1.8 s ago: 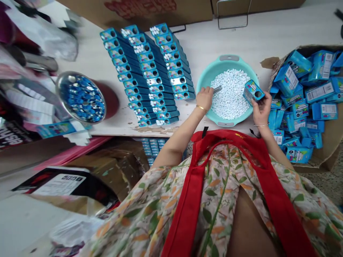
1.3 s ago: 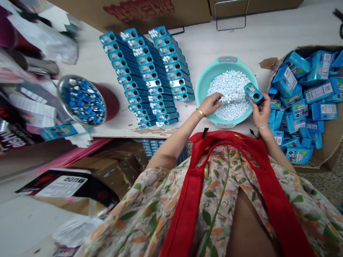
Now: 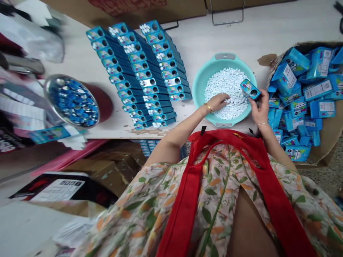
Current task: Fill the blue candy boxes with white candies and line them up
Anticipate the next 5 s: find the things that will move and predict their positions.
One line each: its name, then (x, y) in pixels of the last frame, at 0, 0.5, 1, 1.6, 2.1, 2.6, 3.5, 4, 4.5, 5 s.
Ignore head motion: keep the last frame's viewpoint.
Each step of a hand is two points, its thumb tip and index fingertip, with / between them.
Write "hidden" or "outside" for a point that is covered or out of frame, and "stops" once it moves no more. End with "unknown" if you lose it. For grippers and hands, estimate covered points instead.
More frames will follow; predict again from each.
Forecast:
metal scoop: (230, 101) (226, 96) (224, 97) (178, 101) (183, 97) (221, 106) (228, 101) (230, 94) (230, 95) (225, 98)
blue candy box: (250, 90) (236, 98) (234, 107) (185, 106) (182, 102) stops
blue candy box: hidden hidden hidden (291, 62) (297, 76) (255, 100) (237, 100) (239, 101) (250, 96) (239, 97)
left hand: (227, 103)/(229, 101) (222, 98)/(223, 97) (221, 108)/(221, 93) (180, 110)/(176, 107) (182, 107)/(176, 96) (215, 108)/(216, 106) (219, 103)/(222, 99) (219, 94)/(221, 94) (225, 101)/(231, 97) (216, 101)/(221, 97)
right hand: (250, 100)/(255, 89) (238, 105)/(237, 95) (232, 110)/(231, 100) (281, 60)/(291, 51) (290, 91)/(306, 75) (257, 103)/(263, 97) (238, 108)/(240, 98) (238, 107)/(240, 98) (247, 104)/(254, 95) (240, 104)/(242, 95)

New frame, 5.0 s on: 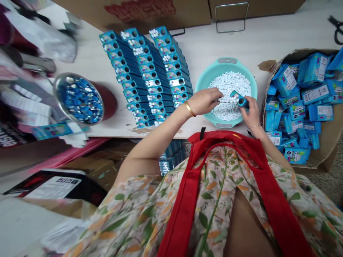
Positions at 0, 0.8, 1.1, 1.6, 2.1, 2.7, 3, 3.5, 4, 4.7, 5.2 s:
metal scoop: (226, 100) (224, 96) (232, 104) (234, 101) (223, 102) (230, 100) (236, 102) (229, 98) (228, 100) (226, 112) (183, 109)
blue candy box: (240, 99) (248, 95) (251, 93) (239, 102) (247, 96) (242, 98) (240, 102) (248, 96) (241, 98) (231, 116) (184, 113)
left hand: (217, 102)/(222, 99) (220, 99)/(224, 98) (226, 107)/(231, 103) (227, 100)/(230, 101) (218, 104)/(222, 103) (222, 102)/(226, 100) (229, 99)/(229, 101) (226, 103)/(229, 102) (219, 103)/(223, 100) (218, 117)/(221, 110) (182, 117)/(180, 114)
right hand: (240, 106)/(242, 97) (247, 104)/(252, 95) (249, 102)/(255, 93) (238, 108)/(238, 98) (246, 105)/(250, 96) (242, 106)/(244, 96) (238, 108)/(238, 98) (246, 104)/(251, 95) (241, 105)/(243, 96) (226, 115)/(226, 106) (307, 77)/(324, 62)

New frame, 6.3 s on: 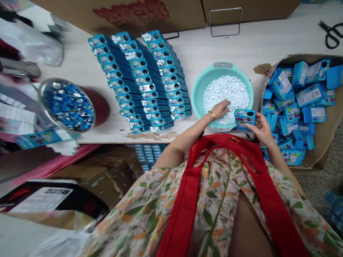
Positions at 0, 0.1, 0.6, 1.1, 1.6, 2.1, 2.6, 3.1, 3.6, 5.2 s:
metal scoop: (229, 106) (230, 107) (225, 106) (219, 94) (232, 104) (228, 105) (215, 95) (230, 106) (228, 104) (232, 104)
blue candy box: (245, 119) (247, 116) (235, 111) (236, 107) (247, 100) (236, 106) (239, 103) (247, 96) (235, 105) (238, 108)
left hand: (228, 109)/(231, 105) (225, 107)/(228, 103) (216, 107)/(221, 105) (210, 96)/(214, 93) (226, 110)/(232, 106) (218, 107)/(221, 103) (210, 99)/(212, 97) (226, 110)/(229, 106) (219, 105)/(224, 102) (223, 106)/(228, 101)
right hand: (245, 125)/(250, 115) (246, 123)/(252, 114) (234, 115)/(234, 106) (237, 114)/(238, 105) (246, 109)/(253, 99) (237, 111)/(237, 103) (240, 111)/(241, 102) (246, 106)/(254, 98) (236, 112)/(236, 102) (235, 111)/(235, 103)

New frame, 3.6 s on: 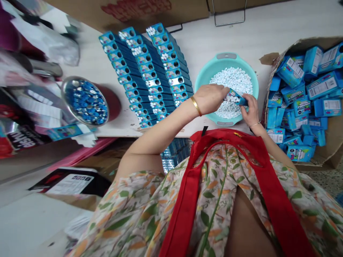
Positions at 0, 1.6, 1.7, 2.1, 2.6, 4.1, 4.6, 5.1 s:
metal scoop: (231, 98) (235, 97) (234, 97) (217, 88) (231, 104) (190, 111) (202, 107) (228, 105)
blue candy box: (238, 97) (240, 100) (239, 98) (240, 95) (249, 88) (188, 115) (183, 115) (183, 115)
blue candy box: hidden hidden hidden hidden hidden hidden (259, 102) (265, 106)
left hand: (222, 98)/(227, 96) (225, 99)/(231, 94) (228, 98)/(231, 97) (212, 92)/(216, 90) (226, 107)/(228, 104) (188, 119)/(186, 114) (198, 113)/(199, 109) (226, 108)/(226, 105)
right hand: (240, 106)/(240, 96) (239, 105)/(239, 96) (239, 105)/(239, 96) (242, 104)/(244, 96) (248, 100)/(254, 89) unknown

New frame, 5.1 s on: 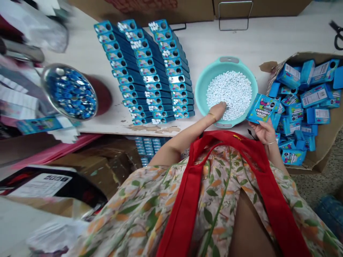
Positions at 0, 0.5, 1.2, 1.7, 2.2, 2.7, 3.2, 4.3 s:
metal scoop: (226, 108) (233, 98) (236, 101) (221, 88) (230, 104) (230, 104) (220, 85) (235, 103)
blue candy box: (263, 111) (253, 108) (240, 105) (239, 103) (250, 100) (236, 102) (241, 101) (237, 102)
left hand: (224, 110)/(224, 107) (226, 103)/(229, 96) (230, 103)/(230, 103) (213, 91)/(217, 89) (227, 108)/(231, 106) (219, 103)/(223, 103) (212, 88)/(216, 87) (228, 102)/(230, 103)
right hand: (258, 121)/(260, 114) (249, 114)/(256, 107) (238, 111)/(240, 103) (239, 110)/(241, 102) (246, 108)/(253, 100) (238, 110)/(238, 101) (241, 109)/(244, 100) (236, 109)/(237, 100)

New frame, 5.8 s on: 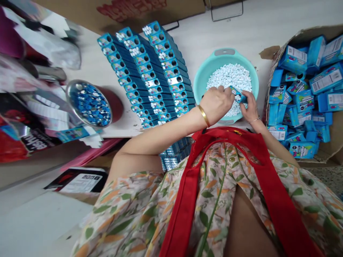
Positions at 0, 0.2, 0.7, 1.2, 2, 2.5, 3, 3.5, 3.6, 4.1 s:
metal scoop: (235, 97) (223, 75) (233, 104) (230, 93) (220, 108) (182, 114) (208, 110) (216, 95) (213, 86) (232, 99)
blue candy box: (238, 95) (240, 92) (250, 85) (242, 92) (211, 122) (183, 120) stops
blue candy box: hidden hidden hidden hidden hidden hidden (325, 103) (294, 105) (299, 106) (253, 126)
left hand: (227, 99)/(229, 99) (214, 81)/(218, 81) (228, 108)/(234, 103) (219, 99)/(225, 94) (212, 118)/(213, 111) (184, 122)/(180, 115) (205, 116)/(204, 112) (212, 100)/(213, 96) (209, 94)/(210, 90) (227, 104)/(233, 100)
right hand: (239, 102)/(239, 93) (242, 102)/(243, 91) (249, 94)/(254, 82) (243, 99)/(245, 89) (218, 120)/(217, 108) (234, 113)/(235, 108) (317, 98)/outside (295, 105)/(304, 99) (295, 105)/(305, 95) (266, 133)/(252, 115)

